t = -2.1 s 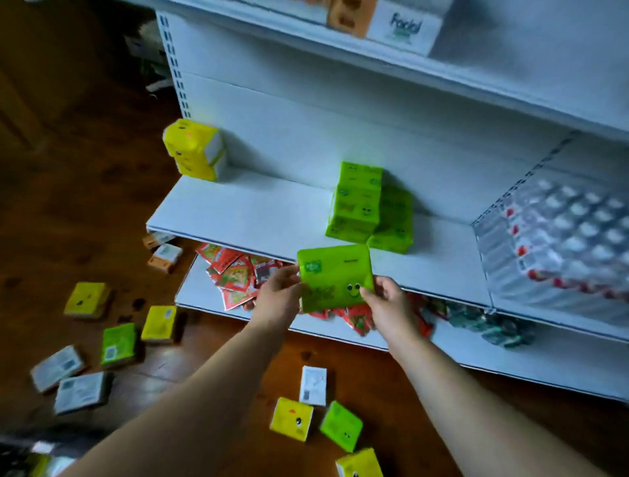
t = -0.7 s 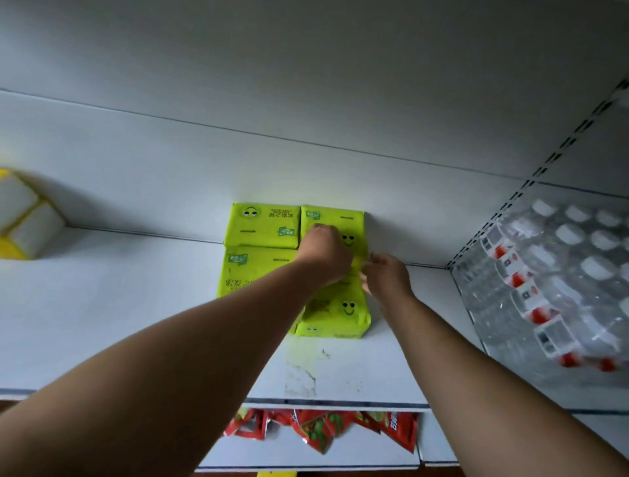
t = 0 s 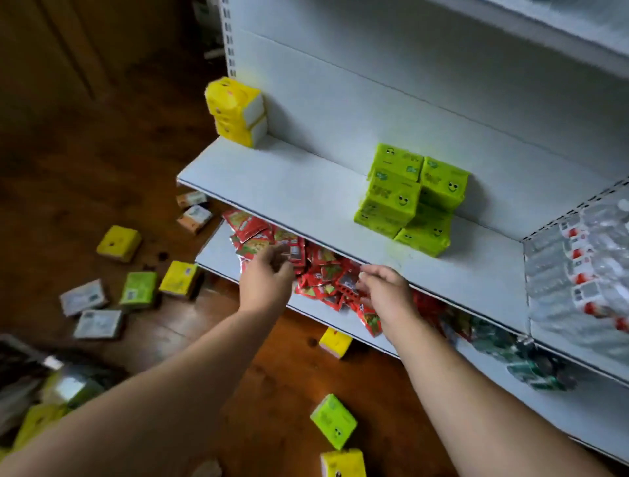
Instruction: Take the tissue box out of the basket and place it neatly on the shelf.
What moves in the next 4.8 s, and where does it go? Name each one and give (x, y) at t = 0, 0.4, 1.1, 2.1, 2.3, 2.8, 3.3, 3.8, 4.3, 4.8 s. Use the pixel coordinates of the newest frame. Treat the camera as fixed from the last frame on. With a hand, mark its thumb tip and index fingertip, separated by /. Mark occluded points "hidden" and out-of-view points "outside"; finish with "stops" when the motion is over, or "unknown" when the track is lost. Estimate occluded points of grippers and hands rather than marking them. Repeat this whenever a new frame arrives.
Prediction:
green tissue pack: hidden outside outside outside outside hidden outside (567, 210) (474, 208) (440, 212)
left hand: (284, 260)/(284, 245) outside outside outside outside outside (503, 228)/(435, 198) (563, 183)/(547, 219) (447, 184)/(444, 192) (418, 201)/(421, 193)
right hand: (359, 276)/(356, 269) (79, 363)/(70, 361) outside outside outside outside outside (573, 237)/(591, 209) (482, 225)/(490, 224) (452, 227)/(452, 214)

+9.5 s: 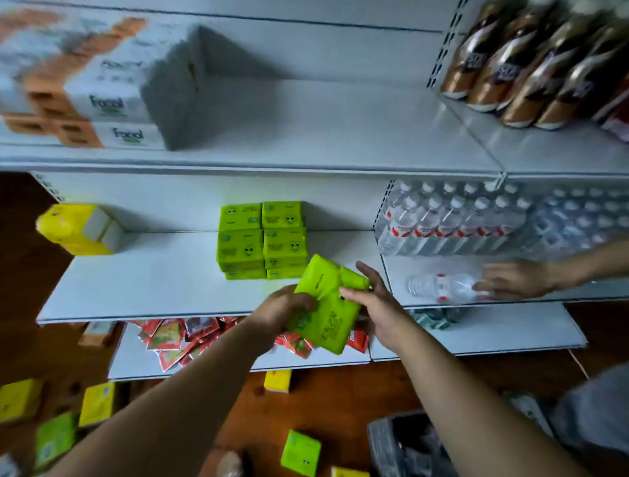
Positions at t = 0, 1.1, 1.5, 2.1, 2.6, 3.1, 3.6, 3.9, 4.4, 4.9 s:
green tissue pack: (329, 303) (325, 241) (324, 234) stops
left hand: (320, 305)/(324, 299) (324, 270)/(321, 252) (329, 261)/(324, 244) (191, 363)/(189, 348) outside outside outside outside outside outside
right hand: (339, 293)/(347, 269) (335, 251)/(338, 258) (343, 244)/(349, 244) (241, 316)/(233, 318) outside outside outside outside outside outside

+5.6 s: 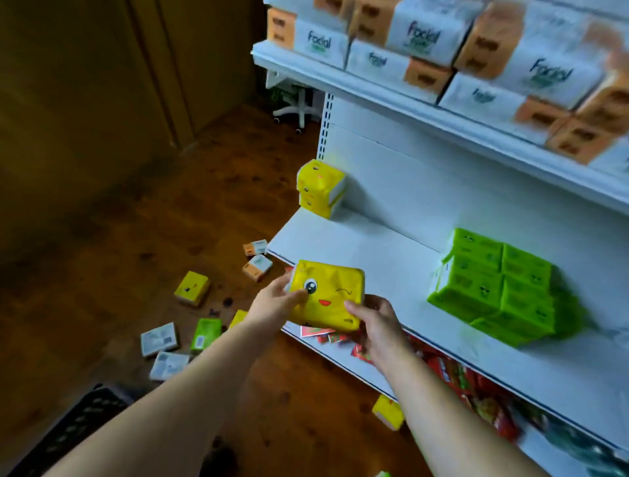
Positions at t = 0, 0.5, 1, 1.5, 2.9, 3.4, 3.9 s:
yellow tissue pack: (327, 296) (312, 239) (308, 219) stops
left hand: (313, 289)/(305, 274) (293, 236)/(291, 234) (296, 216)/(288, 215) (280, 230)/(267, 223) outside outside outside
right hand: (336, 303)/(349, 302) (325, 243)/(330, 244) (320, 224)/(320, 227) (319, 241)/(323, 240) outside outside outside/(37, 470)

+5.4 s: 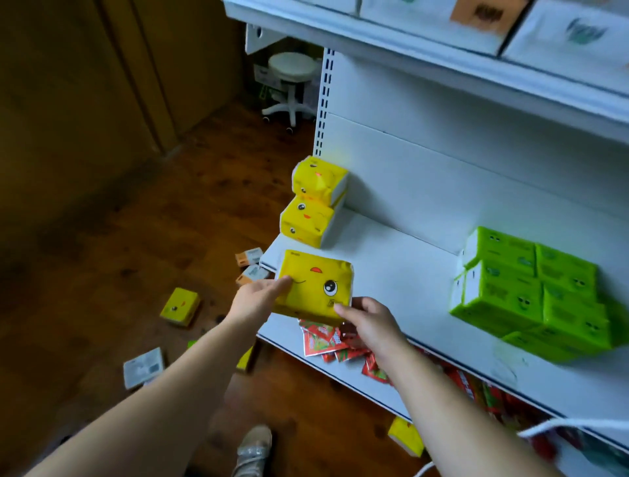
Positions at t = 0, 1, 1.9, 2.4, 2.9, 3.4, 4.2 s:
yellow tissue pack: (314, 287) (309, 205) stops
left hand: (293, 274)/(288, 295) (288, 160)/(308, 176) (243, 223)/(252, 233) outside outside outside outside
right hand: (331, 306)/(336, 308) (341, 189)/(348, 199) (324, 230)/(327, 240) (142, 434)/(155, 431) outside outside outside

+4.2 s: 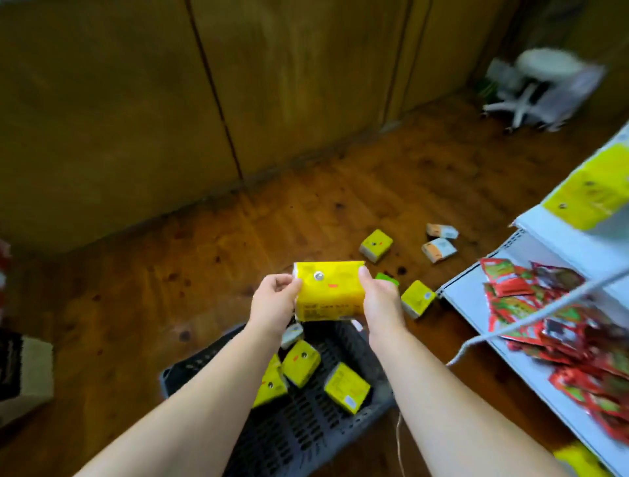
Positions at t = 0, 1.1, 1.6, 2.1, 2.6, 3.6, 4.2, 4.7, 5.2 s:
yellow tissue pack: (329, 290) outside outside outside stops
yellow tissue pack: (347, 388) (347, 388) (347, 388) (347, 388) (347, 388) (347, 388) (343, 384) (336, 365) (389, 312)
left hand: (298, 278)/(297, 279) outside outside outside outside (354, 341)/(357, 335) (332, 378)/(335, 374) (318, 362)/(327, 351) (361, 276)/(368, 296)
right hand: (356, 263)/(356, 279) outside outside outside outside (385, 348)/(390, 341) unknown

